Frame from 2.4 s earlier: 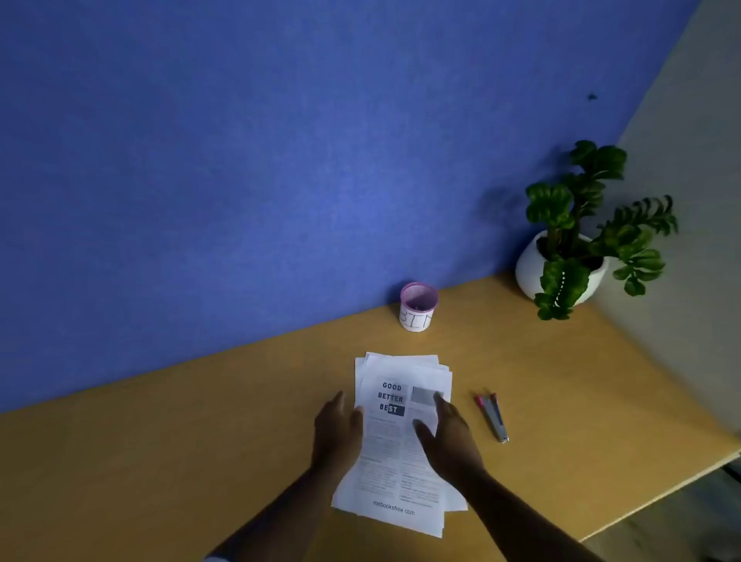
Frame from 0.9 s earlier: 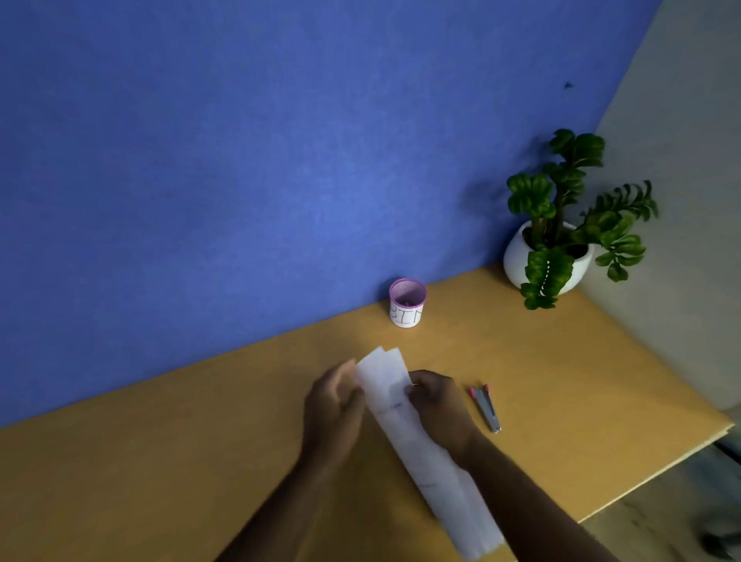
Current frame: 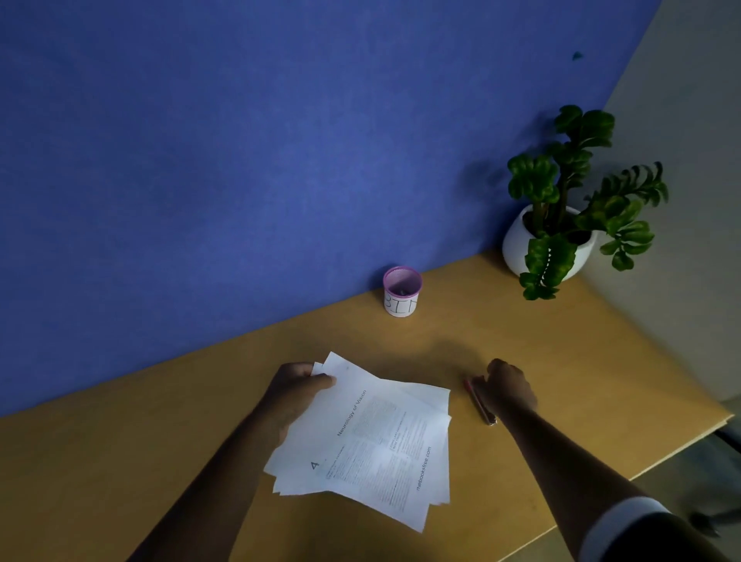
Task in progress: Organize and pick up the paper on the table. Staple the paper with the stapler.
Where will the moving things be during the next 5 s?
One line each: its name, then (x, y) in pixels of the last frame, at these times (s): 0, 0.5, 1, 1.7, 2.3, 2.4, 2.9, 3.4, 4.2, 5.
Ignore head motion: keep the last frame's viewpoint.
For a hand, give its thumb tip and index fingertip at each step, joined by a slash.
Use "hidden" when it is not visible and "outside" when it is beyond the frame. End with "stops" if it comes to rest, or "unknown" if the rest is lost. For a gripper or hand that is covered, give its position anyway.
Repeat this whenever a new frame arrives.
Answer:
stack of printed white papers: (368, 442) (373, 442) (388, 436) (386, 443) (395, 428) (394, 423) (386, 380) (385, 373) (382, 370) (412, 385)
small metal stapler with pink tips: (482, 400) (476, 393) (410, 367) (405, 422) (411, 432) (412, 431) (410, 426) (401, 415) (398, 431) (404, 434)
left hand: (333, 379)/(338, 385) (334, 376)/(339, 384) (357, 373)/(360, 368) (370, 385)/(381, 385) (380, 392)/(397, 399) (380, 393)/(400, 398) (378, 393)/(400, 394) (381, 392)/(403, 385) (372, 389)/(396, 391) (380, 390)/(401, 380)
right hand: (472, 379)/(485, 381) (470, 374)/(487, 371) (404, 379)/(422, 362) (406, 436)/(400, 402) (391, 426)/(400, 434) (389, 421)/(401, 433) (387, 409)/(399, 433) (399, 409)/(394, 431) (395, 408)/(389, 441) (401, 404)/(373, 409)

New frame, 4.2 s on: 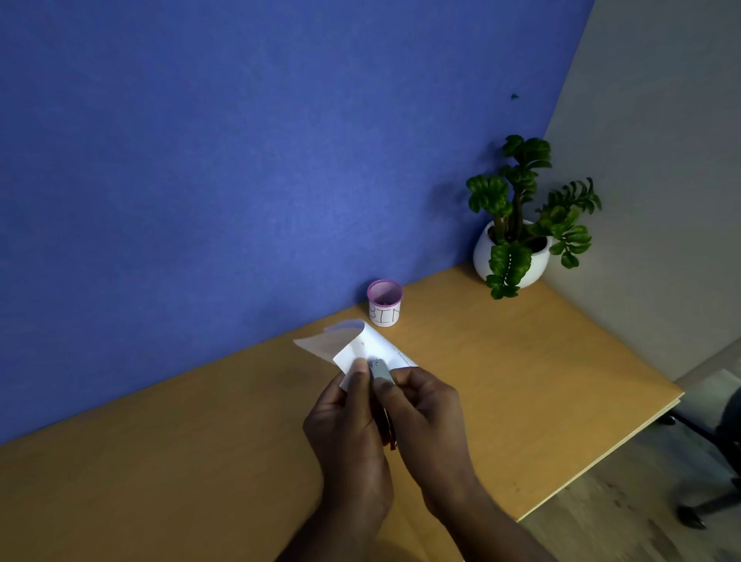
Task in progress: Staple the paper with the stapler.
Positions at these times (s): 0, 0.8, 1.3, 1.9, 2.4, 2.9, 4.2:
stack of printed white papers: (368, 350) (394, 361) (368, 366) (384, 436) (383, 438) (394, 451) (398, 446)
small metal stapler with pink tips: (383, 394) (388, 396) (401, 392) (404, 380) (410, 371) (405, 374) (404, 372)
left hand: (360, 367)/(381, 369) (368, 369)/(385, 360) (356, 363)/(371, 363) (369, 369)/(376, 360) (365, 364)/(374, 363) (365, 365)/(379, 353) (369, 368)/(380, 356)
right hand: (380, 379)/(377, 406) (386, 376)/(362, 381) (399, 371)/(382, 385) (394, 384)/(385, 374) (402, 378)/(389, 358) (397, 375)/(389, 354) (393, 373)/(383, 361)

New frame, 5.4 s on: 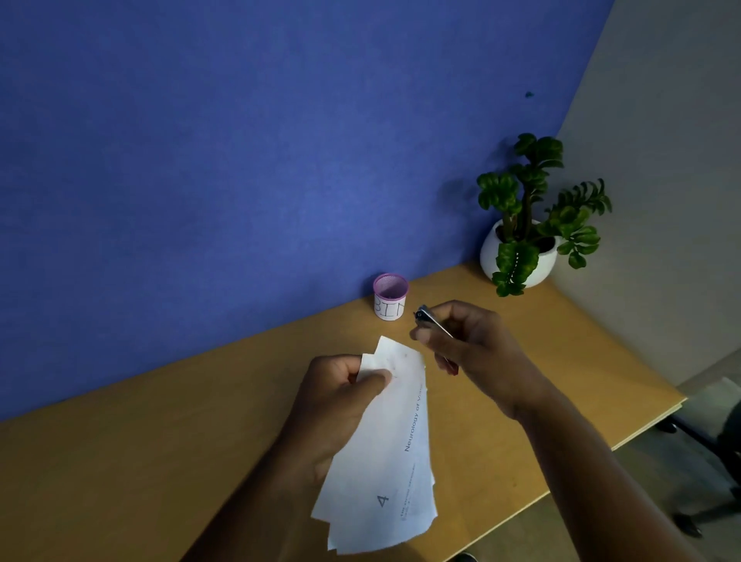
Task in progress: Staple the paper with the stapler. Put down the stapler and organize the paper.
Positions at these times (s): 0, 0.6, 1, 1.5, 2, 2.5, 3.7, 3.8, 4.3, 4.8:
stack of printed white papers: (384, 450) (411, 402) (384, 346) (413, 382) (414, 435) (421, 443) (419, 439) (419, 440) (420, 444) (420, 433)
small metal stapler with pink tips: (435, 326) (445, 344) (410, 368) (396, 404) (376, 421) (358, 420) (362, 411) (374, 405) (466, 367) (472, 372)
left hand: (386, 370)/(395, 369) (363, 336)/(365, 320) (378, 347)/(388, 350) (362, 386)/(369, 376) (334, 427)/(336, 422) (342, 429)/(347, 420) (338, 414)/(346, 418) (340, 412)/(345, 417) (341, 408)/(337, 423) (356, 424)/(336, 384)
right hand: (420, 334)/(421, 335) (426, 362)/(432, 350) (401, 377)/(401, 360) (387, 408)/(388, 394) (370, 424)/(371, 434) (349, 419)/(354, 430) (360, 407)/(360, 434) (372, 402)/(371, 424) (467, 363)/(470, 371) (477, 384)/(476, 383)

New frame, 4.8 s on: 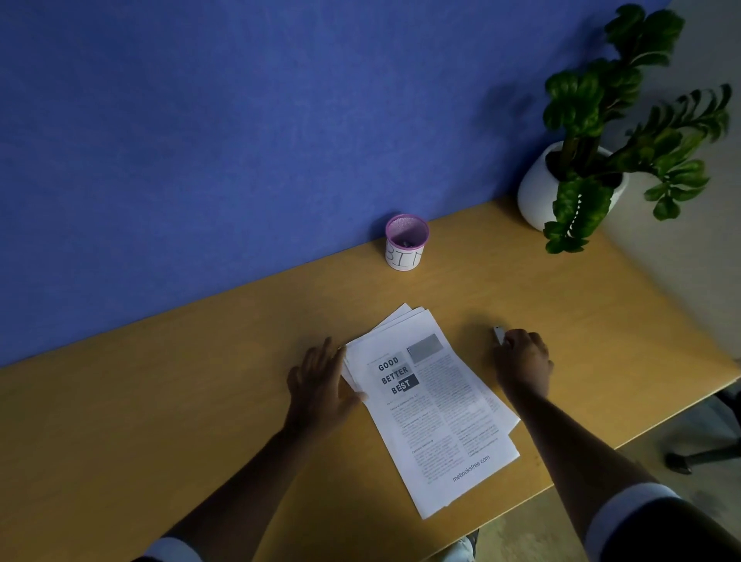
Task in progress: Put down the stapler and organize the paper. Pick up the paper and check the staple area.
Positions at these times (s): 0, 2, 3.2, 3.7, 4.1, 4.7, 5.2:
left hand: (364, 392)/(340, 346) (374, 415)/(345, 353) (338, 392)/(299, 340) (338, 391)/(297, 338) (338, 390)/(295, 339) (361, 374)/(337, 339) (374, 360)/(342, 347)
right hand: (505, 351)/(503, 348) (377, 365)/(380, 362) (413, 232)/(424, 219) (416, 228)/(426, 217) (412, 254)/(419, 246) (424, 437)/(456, 369) (425, 465)/(448, 386)

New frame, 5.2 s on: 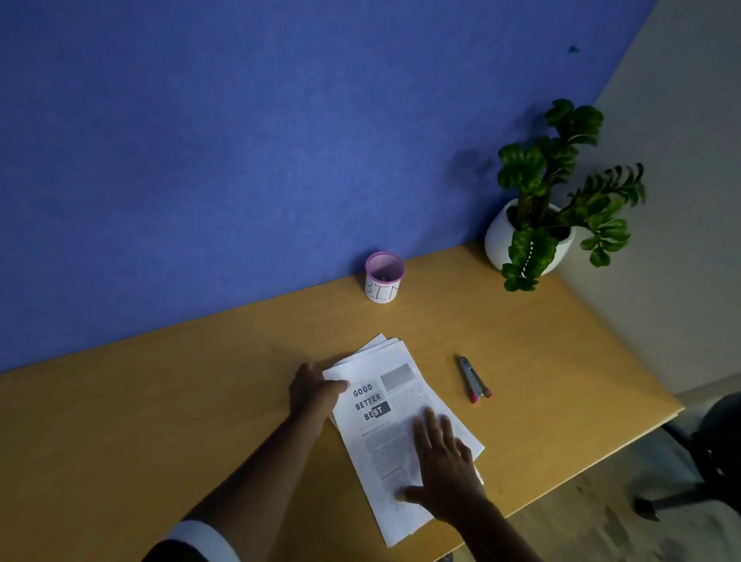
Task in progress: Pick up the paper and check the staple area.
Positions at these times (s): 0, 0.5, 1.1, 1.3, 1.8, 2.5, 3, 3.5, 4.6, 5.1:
stack of printed white papers: (403, 436) (401, 434) (401, 433) (402, 431) (379, 390) (364, 381) (370, 374) (376, 376) (382, 383) (392, 405)
left hand: (349, 386)/(318, 373) (347, 411)/(332, 397) (353, 398)/(326, 386) (362, 412)/(358, 409) (335, 363)/(341, 356) (307, 373)/(317, 370) (312, 379)/(320, 367) (316, 373)/(327, 364) (340, 349)/(360, 331) (340, 349)/(350, 319)
right hand: (393, 491)/(417, 413) (392, 490)/(416, 413) (393, 489)/(415, 414) (390, 484)/(415, 412) (441, 364)/(435, 370) (410, 385)/(417, 372) (405, 392)/(417, 375) (418, 389)/(424, 370) (382, 336)/(376, 312) (384, 342)/(370, 316)

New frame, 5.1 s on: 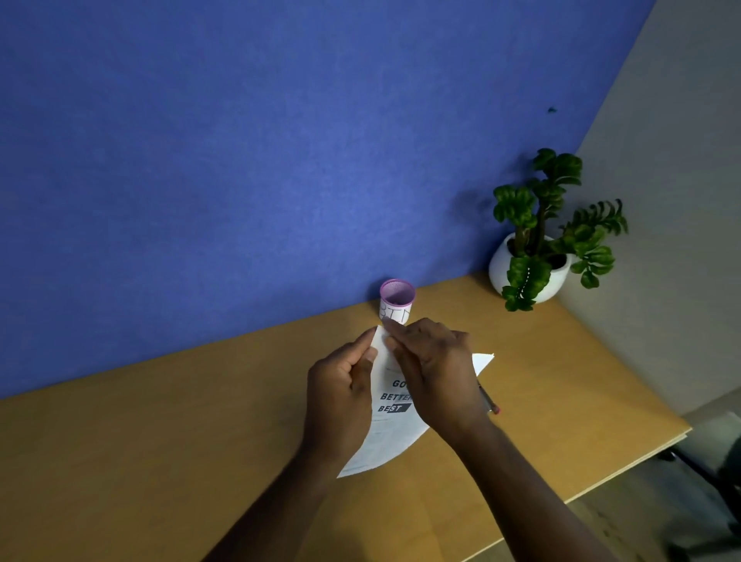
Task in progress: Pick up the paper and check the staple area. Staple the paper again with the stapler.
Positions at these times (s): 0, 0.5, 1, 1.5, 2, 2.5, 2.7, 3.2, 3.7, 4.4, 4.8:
stack of printed white papers: (405, 406) (408, 400) (394, 420) (383, 412) (379, 411) (393, 414) (399, 417) (395, 433) (399, 441) (400, 439) (398, 433)
small metal stapler with pink tips: (489, 401) (489, 401) (489, 401) (489, 401) (477, 390) (462, 314) (451, 322) (429, 347) (419, 351) (423, 348) (425, 343)
left hand: (361, 349)/(370, 324) (372, 346)/(396, 331) (358, 360)/(379, 374) (342, 352)/(352, 367) (339, 353)/(351, 367) (352, 358)/(364, 360) (359, 361)/(370, 359) (369, 372)/(378, 376) (377, 377)/(384, 381) (379, 375)/(387, 378) (371, 373)/(381, 376)
right hand: (398, 340)/(386, 320) (409, 331)/(397, 326) (414, 340)/(408, 340) (487, 371)/(489, 370) (482, 397)/(488, 399) (451, 326)/(445, 314) (439, 334)/(438, 311) (417, 362)/(416, 342) (412, 364)/(410, 351) (411, 365)/(412, 352) (411, 355)/(416, 343)

